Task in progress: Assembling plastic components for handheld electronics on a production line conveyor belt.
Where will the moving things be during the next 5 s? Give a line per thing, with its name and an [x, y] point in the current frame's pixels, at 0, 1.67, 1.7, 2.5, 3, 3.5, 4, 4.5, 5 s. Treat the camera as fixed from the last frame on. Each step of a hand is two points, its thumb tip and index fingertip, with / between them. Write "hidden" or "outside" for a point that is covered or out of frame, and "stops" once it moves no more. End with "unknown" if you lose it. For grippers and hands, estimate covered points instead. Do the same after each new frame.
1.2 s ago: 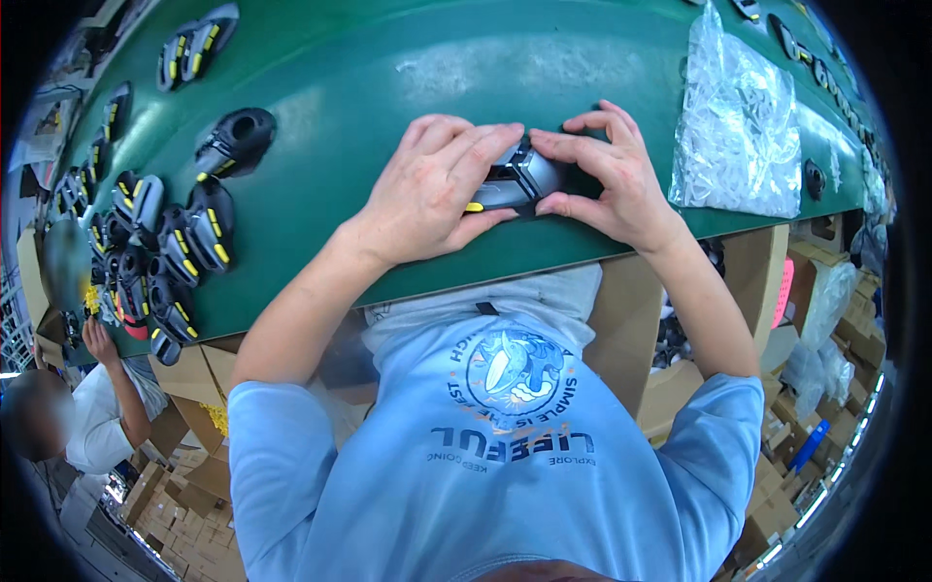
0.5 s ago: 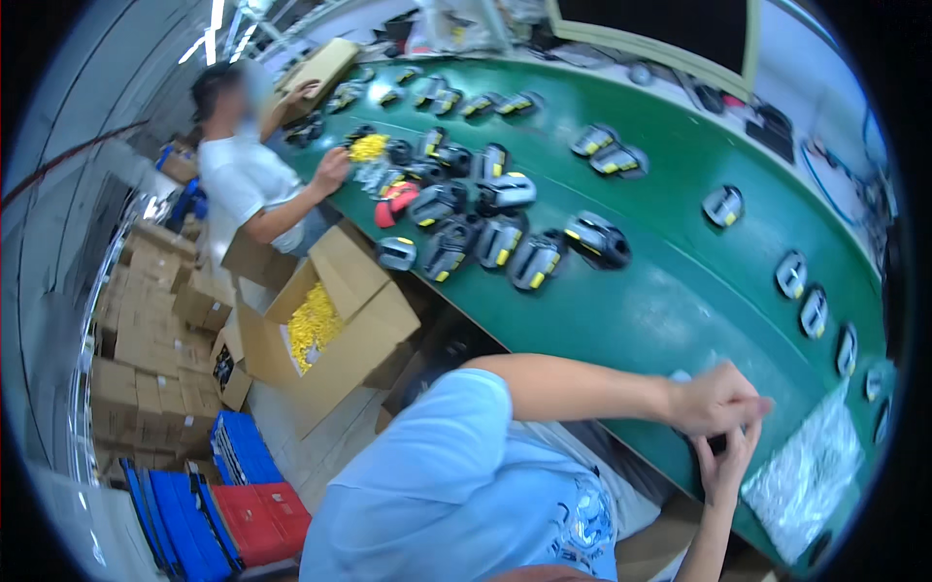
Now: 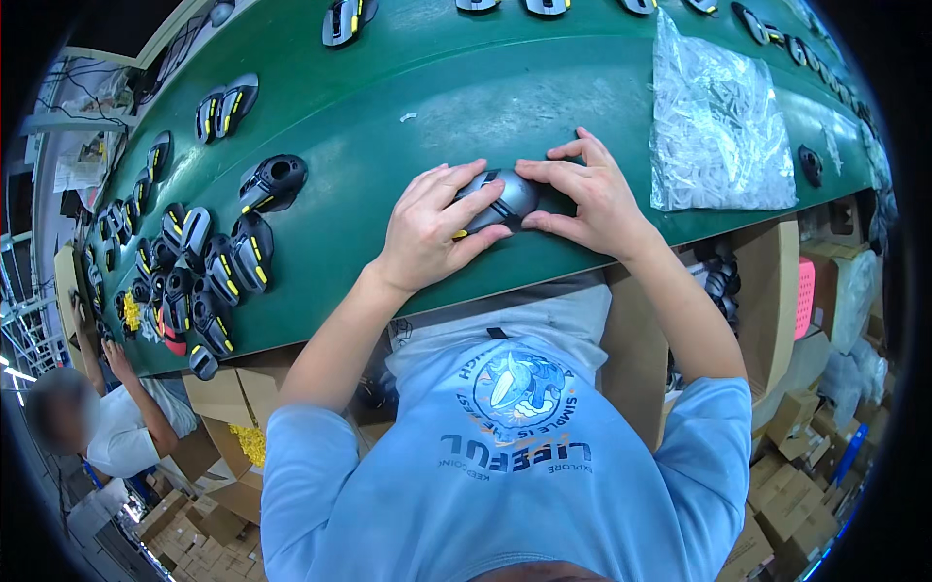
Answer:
black and gray mouse shell: [492, 201] [503, 200] [493, 197] [239, 78] stops
black and gray mouse shell: [348, 17] [348, 17] [348, 17] [350, 22] [516, 219] [520, 210] stops
small clear plastic insert: hidden hidden hidden hidden hidden [577, 173] [529, 183] [535, 195] [530, 197]
left hand: [499, 230]/[498, 184] [496, 230]/[495, 181] [486, 230]/[499, 184] [364, 29]/[330, 15] [486, 242]/[508, 188] [504, 236]/[520, 174] [510, 236]/[534, 193] [510, 238]/[532, 179] [511, 237]/[525, 174]
right hand: [529, 220]/[521, 167] [516, 224]/[511, 162] [520, 224]/[515, 164] [522, 220]/[523, 187] [704, 93]/[708, 92] [598, 194]/[586, 173] [551, 196]/[544, 174] [543, 222]/[538, 179] [544, 225]/[538, 182]

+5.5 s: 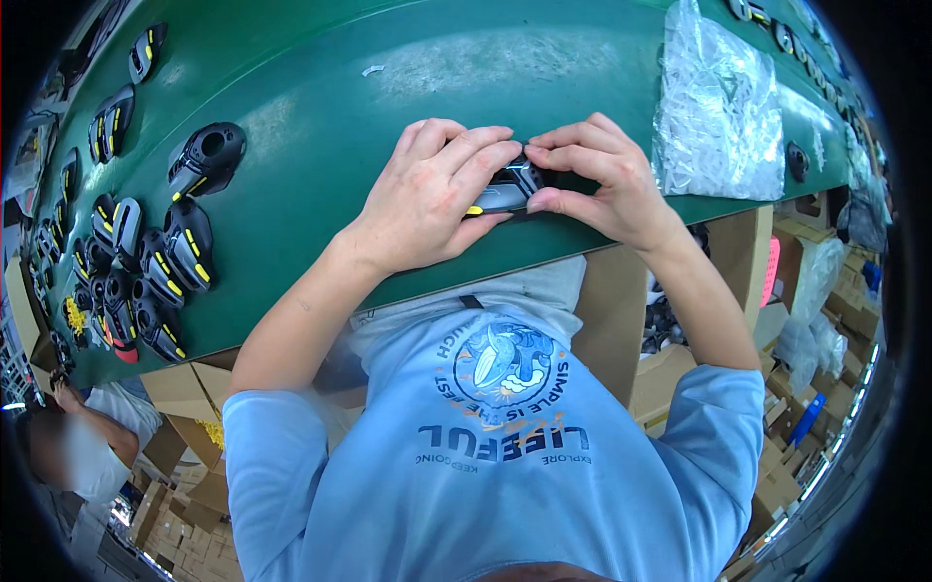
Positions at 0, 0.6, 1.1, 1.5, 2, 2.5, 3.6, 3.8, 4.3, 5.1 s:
black and gray mouse shell: [504, 183] [482, 178] [490, 181] [506, 179] [506, 183] [497, 182] [498, 177] [498, 177] [482, 163] [494, 168]
gray curved mouse cover: hidden hidden hidden hidden [576, 167] [533, 173] [529, 172] [528, 172] [521, 161] [532, 161]
left hand: [491, 209]/[515, 145] [437, 185]/[467, 138] [443, 190]/[473, 143] [465, 191]/[497, 144] [493, 209]/[513, 136] [493, 212]/[507, 126] [611, 98]/[599, 178] [504, 28]/[445, 174] [555, 185]/[511, 143] [502, 193]/[493, 118]
right hand: [534, 201]/[534, 158] [678, 224]/[681, 219] [630, 220]/[638, 208] [654, 224]/[657, 217] [599, 167]/[582, 142] [531, 207]/[516, 144] [517, 202]/[522, 136] [514, 203]/[514, 131] [509, 199]/[507, 130] [643, 43]/[595, 121]

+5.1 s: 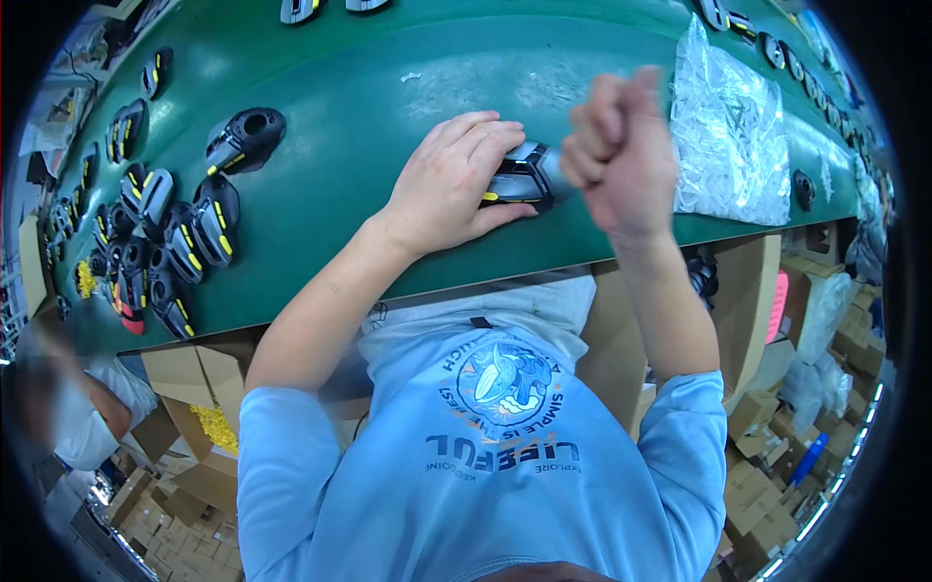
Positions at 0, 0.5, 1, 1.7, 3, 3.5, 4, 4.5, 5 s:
black and gray mouse shell: [515, 178] [528, 180] [507, 102] [451, 62] outside stops
black and gray mouse shell: outside outside outside hidden [486, 167] [510, 199] [506, 194] [518, 190] [545, 183]
gray curved mouse cover: [552, 172] [564, 180] [520, 101] [483, 71] outside stops
small clear plastic insert: hidden hidden hidden hidden hidden [744, 124] [530, 161] [528, 178] hidden
left hand: [521, 204]/[518, 131] [527, 211]/[524, 141] outside/[477, 84] outside/[441, 14] [458, 197]/[477, 126] [495, 226]/[512, 156] [510, 219]/[523, 142] [518, 216]/[535, 148] [544, 211]/[551, 156]
right hand: [654, 62]/[610, 132] [818, 186]/[754, 131] [484, 135]/[516, 71] [461, 103]/[497, 44] [603, 59]/[609, 48] [744, 121]/[743, 121] [538, 179]/[542, 167] [542, 191]/[546, 179] [572, 214]/[559, 179]

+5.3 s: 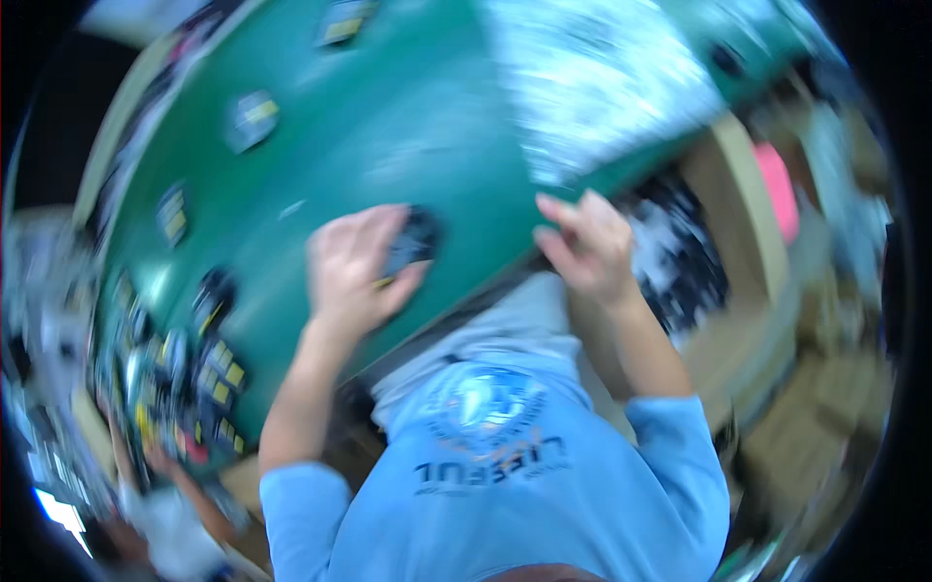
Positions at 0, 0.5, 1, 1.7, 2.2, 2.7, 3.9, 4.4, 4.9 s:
black and gray mouse shell: [344, 20] [344, 20] [344, 20] [344, 20] [344, 20] [344, 20] [344, 20] [330, 25] outside
black and gray mouse shell: [406, 244] [369, 251] [422, 244] [448, 231] [453, 234] [454, 234] [207, 168] [186, 224] [186, 224]
gray curved mouse cover: hidden [649, 225] [603, 197] [474, 208] [486, 217] [485, 215] [217, 145] [194, 202] [194, 202]
left hand: [412, 265]/[400, 210] [399, 260]/[393, 205] [425, 259]/[418, 203] [455, 253]/[424, 178] [455, 260]/[424, 177] [453, 263]/[421, 177] [215, 153]/[188, 152] [353, 38]/[353, 25] outside
right hand: [540, 231]/[538, 198] [647, 229]/[653, 215] [619, 207]/[613, 158] [468, 228]/[472, 203] [477, 246]/[447, 200] [480, 255]/[454, 200] [473, 241]/[459, 196] [465, 241]/[455, 210] [462, 254]/[447, 222]

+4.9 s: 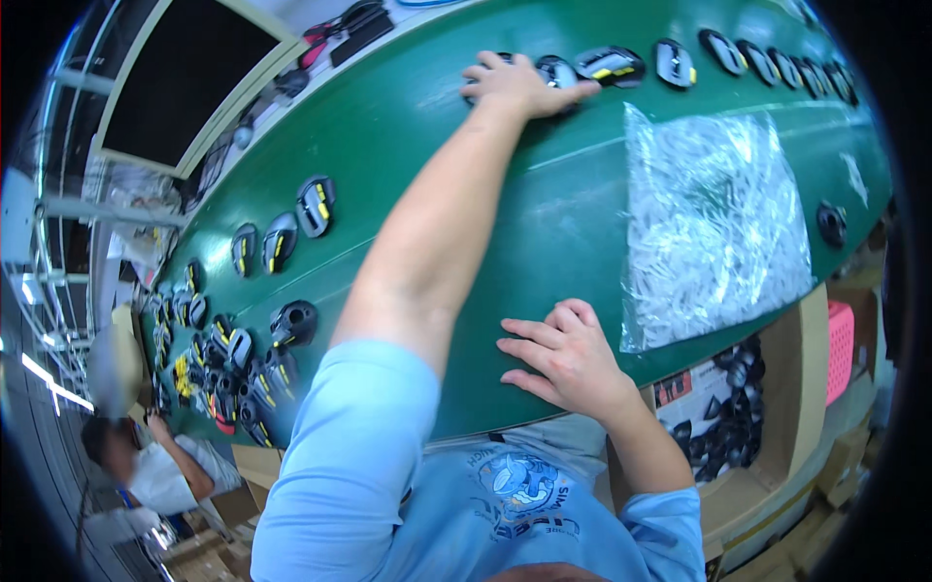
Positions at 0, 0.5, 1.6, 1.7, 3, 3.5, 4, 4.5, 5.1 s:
black and gray mouse shell: [495, 76] [370, 165] hidden hidden hidden hidden hidden hidden hidden
black and gray mouse shell: [609, 64] [609, 64] [609, 64] [609, 64] [609, 64] [609, 64] [551, 75] [461, 311] [468, 314]
left hand: [589, 90]/[511, 66] [352, 197]/[401, 168] [434, 424]/[437, 424] [435, 426]/[438, 425] [435, 434]/[432, 435] [462, 300]/[457, 275] [568, 85]/[537, 48] [461, 326]/[456, 278] [461, 333]/[460, 285]
right hand: [512, 379]/[507, 348] [535, 355]/[529, 326] [589, 406]/[587, 407] [596, 404]/[594, 405] [585, 411]/[595, 381] [531, 366]/[541, 347] [522, 380]/[528, 364] [665, 144]/[675, 139] [742, 208]/[745, 200]

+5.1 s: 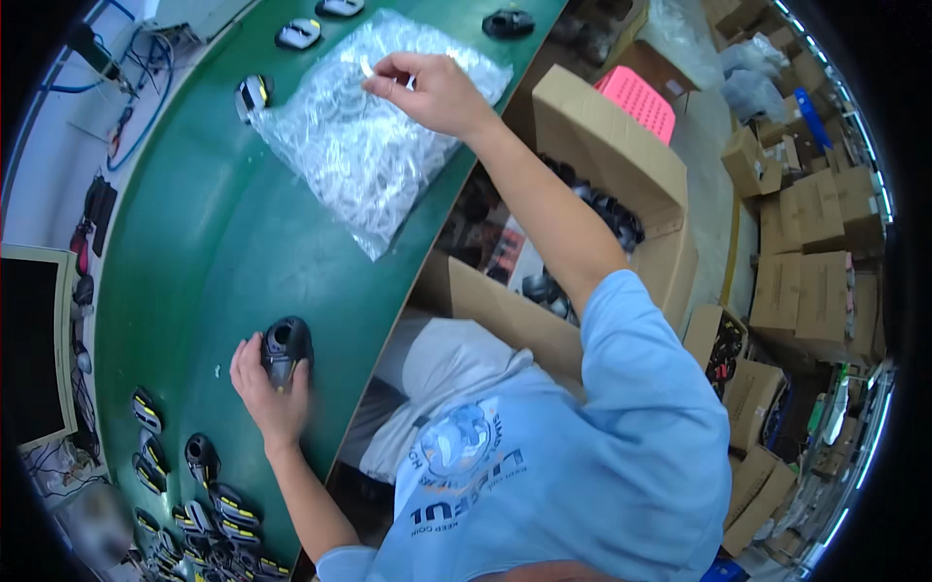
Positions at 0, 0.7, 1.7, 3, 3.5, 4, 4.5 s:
black and gray mouse shell: [285, 351] [301, 345] [297, 337] [279, 360] [274, 363] [269, 367] [263, 372]
gray curved mouse cover: hidden hidden hidden hidden hidden [486, 214] [323, 375]
small clear plastic insert: [367, 70] [295, 281] [284, 328] hidden hidden hidden hidden
left hand: [294, 368]/[256, 336] [312, 356]/[265, 330] [318, 343]/[263, 320] [291, 365]/[253, 340] unknown
right hand: [367, 86]/[371, 79] [303, 288]/[292, 277] [298, 333]/[291, 323] [453, 244]/[453, 236] [430, 242]/[437, 205] [490, 207]/[483, 202] [337, 362]/[294, 381]

